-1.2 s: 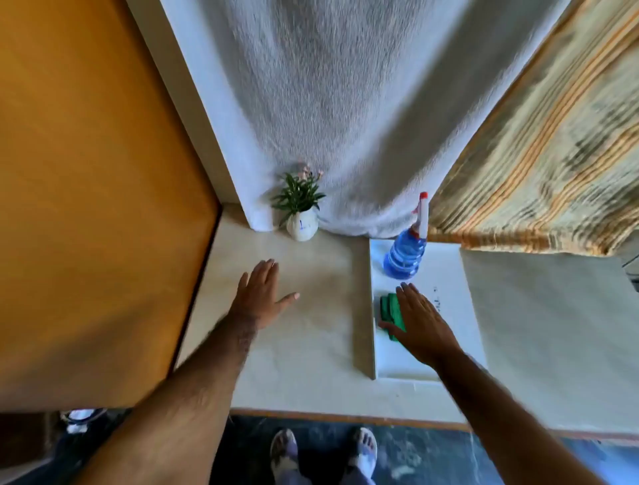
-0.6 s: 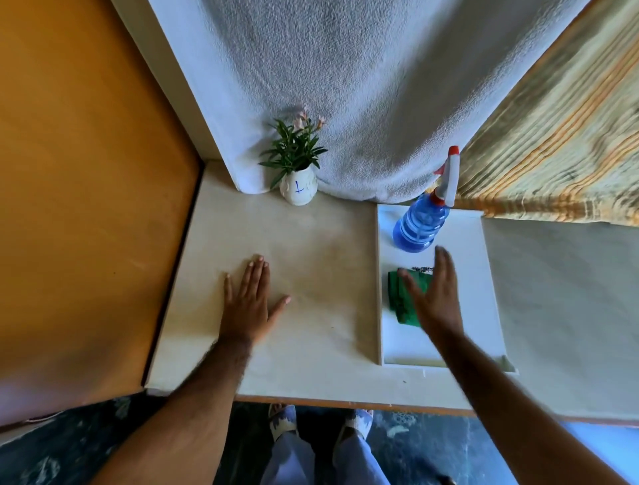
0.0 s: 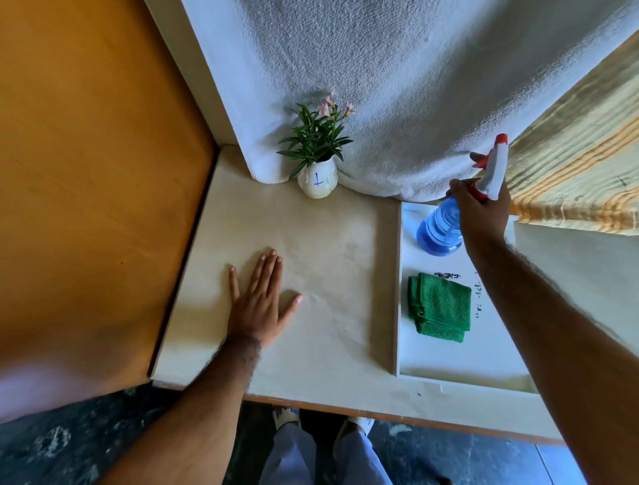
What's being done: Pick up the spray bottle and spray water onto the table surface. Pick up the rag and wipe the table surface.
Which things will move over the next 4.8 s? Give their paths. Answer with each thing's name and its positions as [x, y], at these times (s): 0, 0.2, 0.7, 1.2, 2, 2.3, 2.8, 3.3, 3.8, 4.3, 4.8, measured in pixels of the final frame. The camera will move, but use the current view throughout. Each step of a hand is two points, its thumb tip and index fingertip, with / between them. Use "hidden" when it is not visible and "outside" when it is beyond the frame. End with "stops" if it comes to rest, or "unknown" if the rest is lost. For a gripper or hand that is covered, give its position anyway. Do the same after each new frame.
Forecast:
blue spray bottle: [457, 212] [441, 205] [357, 259] [354, 259] [422, 201] [457, 204] [458, 212] stops
green folded rag: [439, 307] [439, 307] [439, 307] [439, 307] [439, 307] [439, 307] [439, 307] [435, 303] [435, 297] [329, 235] [307, 199]
right hand: [455, 184]/[469, 161] [431, 172]/[439, 148] [331, 223]/[334, 224] [333, 220]/[338, 227] [424, 170]/[433, 145] [459, 166]/[476, 159] [444, 183]/[470, 168] [421, 327]/[439, 292] [447, 318]/[440, 287] [346, 240]/[328, 224] [319, 206]/[303, 197]

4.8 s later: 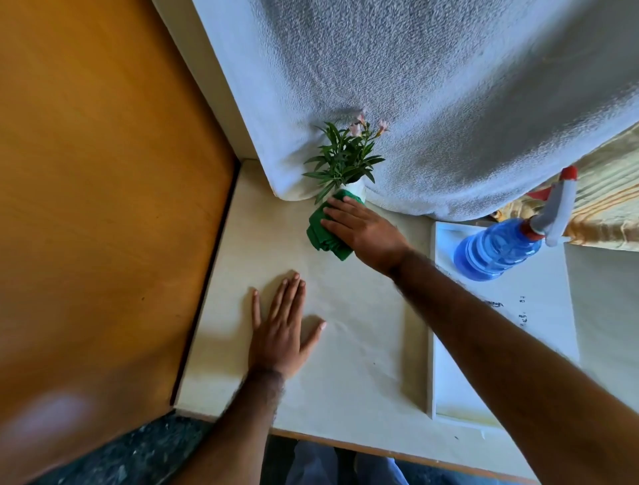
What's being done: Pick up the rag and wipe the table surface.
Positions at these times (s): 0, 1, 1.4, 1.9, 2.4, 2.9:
green folded rag: [334, 226] [338, 224] [349, 238] [338, 239] [329, 230] [348, 248]
right hand: [345, 229]/[329, 219] [352, 229]/[332, 218] [369, 243]/[346, 230] [360, 244]/[334, 232] [351, 235]/[324, 225] [374, 252]/[340, 231]

